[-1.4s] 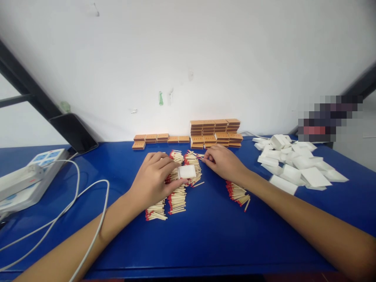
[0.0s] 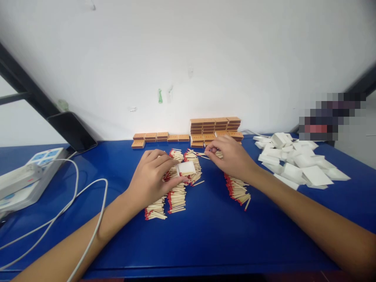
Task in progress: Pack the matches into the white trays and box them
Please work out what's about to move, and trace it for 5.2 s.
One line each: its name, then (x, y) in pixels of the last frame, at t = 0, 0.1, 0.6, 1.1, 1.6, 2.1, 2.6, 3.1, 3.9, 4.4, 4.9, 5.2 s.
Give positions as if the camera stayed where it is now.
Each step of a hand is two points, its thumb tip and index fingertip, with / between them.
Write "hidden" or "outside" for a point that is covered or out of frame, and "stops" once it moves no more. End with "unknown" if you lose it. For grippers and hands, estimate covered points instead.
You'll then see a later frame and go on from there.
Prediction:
small bunch of red-tipped matches: (202, 154) (202, 155) (200, 154) (201, 155) (193, 165) (188, 172) (188, 175) hidden hidden hidden hidden hidden
red-tipped match: hidden hidden hidden hidden hidden (198, 184) (198, 203) (194, 196) hidden hidden hidden hidden
red-tipped match: hidden hidden hidden hidden hidden hidden hidden hidden (199, 183) (197, 185) (195, 172) (190, 175)
right hand: (207, 151)/(208, 155) (206, 155)/(208, 155) (204, 156)/(205, 156) (204, 156)/(207, 158) (196, 162)/(199, 166) (191, 168)/(196, 173) (192, 178)/(196, 181) (192, 195)/(198, 199) (197, 167)/(200, 172) (201, 182)/(202, 185) (199, 170)/(203, 174) (196, 173)/(196, 176)

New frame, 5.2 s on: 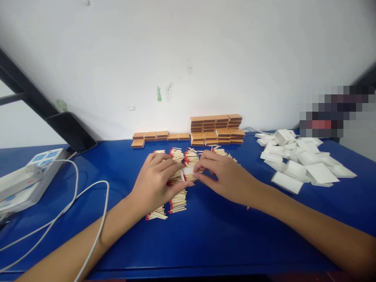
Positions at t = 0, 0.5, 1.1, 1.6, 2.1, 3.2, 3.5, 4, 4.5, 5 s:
small white matchbox tray: (189, 174) (185, 167) (182, 166) (182, 167) (186, 170) (191, 175) (187, 170) (183, 164) stops
red-tipped match: hidden hidden (197, 166) (198, 162) (193, 167) (192, 174) hidden hidden hidden hidden
left hand: (193, 183)/(186, 169) (187, 176)/(178, 164) (185, 174)/(176, 162) (185, 175)/(177, 163) (189, 179)/(180, 166) (192, 185)/(187, 171) (189, 180)/(183, 166) (184, 172)/(176, 161) stops
right hand: (197, 172)/(197, 176) (200, 172)/(199, 172) (205, 166)/(206, 168) (206, 163)/(208, 168) (198, 166)/(205, 174) (201, 172)/(205, 178) (207, 165)/(209, 172) (210, 181)/(216, 183) (211, 185)/(216, 187) (204, 184)/(211, 187)

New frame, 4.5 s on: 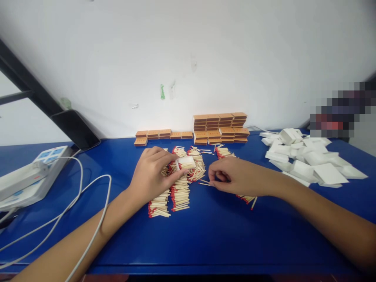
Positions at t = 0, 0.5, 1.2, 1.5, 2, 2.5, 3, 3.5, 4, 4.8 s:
small white matchbox tray: (186, 163) (186, 163) (194, 173) (195, 173) (193, 169) (188, 164) (187, 164) (187, 164) (188, 165) (197, 176)
red-tipped match: (206, 184) (203, 185) (196, 172) (195, 173) hidden hidden hidden hidden hidden hidden
red-tipped match: hidden hidden hidden hidden hidden (200, 181) (201, 181) (203, 183) (203, 185) (197, 174)
left hand: (188, 171)/(179, 159) (188, 172)/(179, 160) (197, 186)/(189, 167) (195, 182)/(191, 168) (195, 178)/(187, 164) (191, 172)/(181, 161) (190, 173)/(181, 161) (190, 174)/(182, 161) (191, 174)/(182, 163) (199, 189)/(192, 170)
right hand: (215, 184)/(219, 186) (207, 182)/(215, 186) (203, 171)/(207, 174) (200, 175)/(205, 177) (203, 167)/(205, 171) (206, 176)/(207, 180) (206, 177)/(209, 181) (208, 180)/(212, 184) (209, 180)/(212, 185) (204, 172)/(207, 176)

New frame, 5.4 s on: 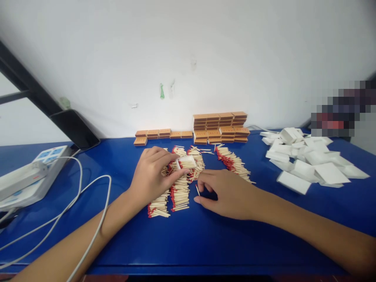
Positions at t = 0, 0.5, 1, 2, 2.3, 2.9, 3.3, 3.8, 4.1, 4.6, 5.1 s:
small white matchbox tray: (186, 162) (187, 164) (187, 164) (188, 166) (187, 166) (195, 171) (187, 164) (188, 165) (188, 165) (189, 167) (193, 171)
red-tipped match: (199, 192) (195, 188) (197, 184) (199, 186) (202, 169) (195, 168) hidden hidden hidden hidden hidden
red-tipped match: hidden hidden hidden hidden hidden hidden hidden (199, 182) (198, 182) (210, 168) (197, 168)
left hand: (188, 171)/(180, 159) (189, 173)/(182, 161) (190, 174)/(182, 161) (190, 174)/(182, 162) (191, 177)/(182, 163) (197, 183)/(189, 165) (190, 172)/(182, 161) (190, 173)/(182, 161) (190, 174)/(183, 161) (192, 176)/(183, 163) (197, 183)/(190, 166)
right hand: (198, 198)/(205, 195) (201, 184)/(205, 184) (205, 182)/(206, 182) (205, 180)/(210, 184) (209, 166)/(213, 170) (204, 167)/(203, 168) (207, 176)/(209, 179) (205, 181)/(209, 184) (203, 180)/(207, 181) (216, 165)/(223, 169) (203, 168)/(205, 170)

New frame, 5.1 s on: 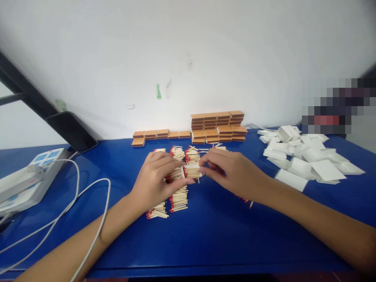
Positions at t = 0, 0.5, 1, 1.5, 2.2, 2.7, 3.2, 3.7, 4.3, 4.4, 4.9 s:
small white matchbox tray: (191, 171) (186, 165) (185, 165) (186, 166) (195, 176) (185, 164) (186, 165) (187, 166) stops
red-tipped match: hidden hidden (206, 180) (204, 181) (193, 174) hidden hidden hidden hidden hidden hidden
red-tipped match: hidden hidden hidden hidden hidden hidden (198, 182) (195, 181) (195, 180) (195, 181) (202, 164)
left hand: (195, 183)/(188, 166) (188, 174)/(180, 161) (188, 174)/(180, 162) (189, 175)/(180, 163) (197, 189)/(191, 170) (188, 173)/(179, 161) (189, 173)/(180, 161) (190, 174)/(181, 162) (190, 175)/(181, 163) stops
right hand: (201, 168)/(203, 169) (203, 179)/(207, 180) (215, 175)/(219, 180) (212, 179)/(215, 183) (200, 173)/(201, 175) (206, 174)/(206, 175) (205, 179)/(207, 183) (201, 178)/(201, 179) (201, 178)/(204, 182) (201, 179)/(205, 182) (209, 163)/(213, 165)

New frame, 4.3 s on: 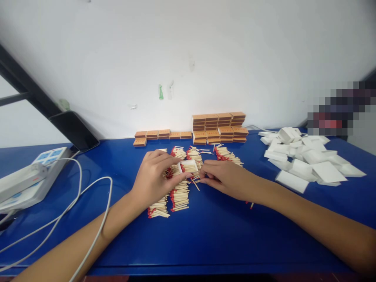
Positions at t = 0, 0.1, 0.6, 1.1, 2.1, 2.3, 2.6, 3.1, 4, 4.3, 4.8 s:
small white matchbox tray: (189, 166) (189, 166) (189, 169) (195, 174) (191, 168) (191, 169) (190, 169) (196, 177) (188, 164) stops
red-tipped match: (196, 180) (197, 182) (204, 164) (195, 171) hidden hidden hidden hidden hidden hidden hidden
left hand: (192, 175)/(183, 163) (192, 176)/(183, 163) (192, 178)/(184, 164) (198, 186)/(191, 167) (192, 178)/(184, 164) (192, 178)/(184, 164) (192, 178)/(185, 164) (200, 190)/(194, 170) (191, 174)/(182, 161) stops
right hand: (202, 179)/(205, 182) (203, 179)/(206, 182) (210, 163)/(214, 166) (201, 170)/(200, 172) (209, 178)/(210, 179) (207, 177)/(210, 179) (209, 172)/(215, 177) (199, 173)/(202, 175) (208, 168)/(212, 171) (205, 179)/(208, 182) (204, 176)/(201, 179)

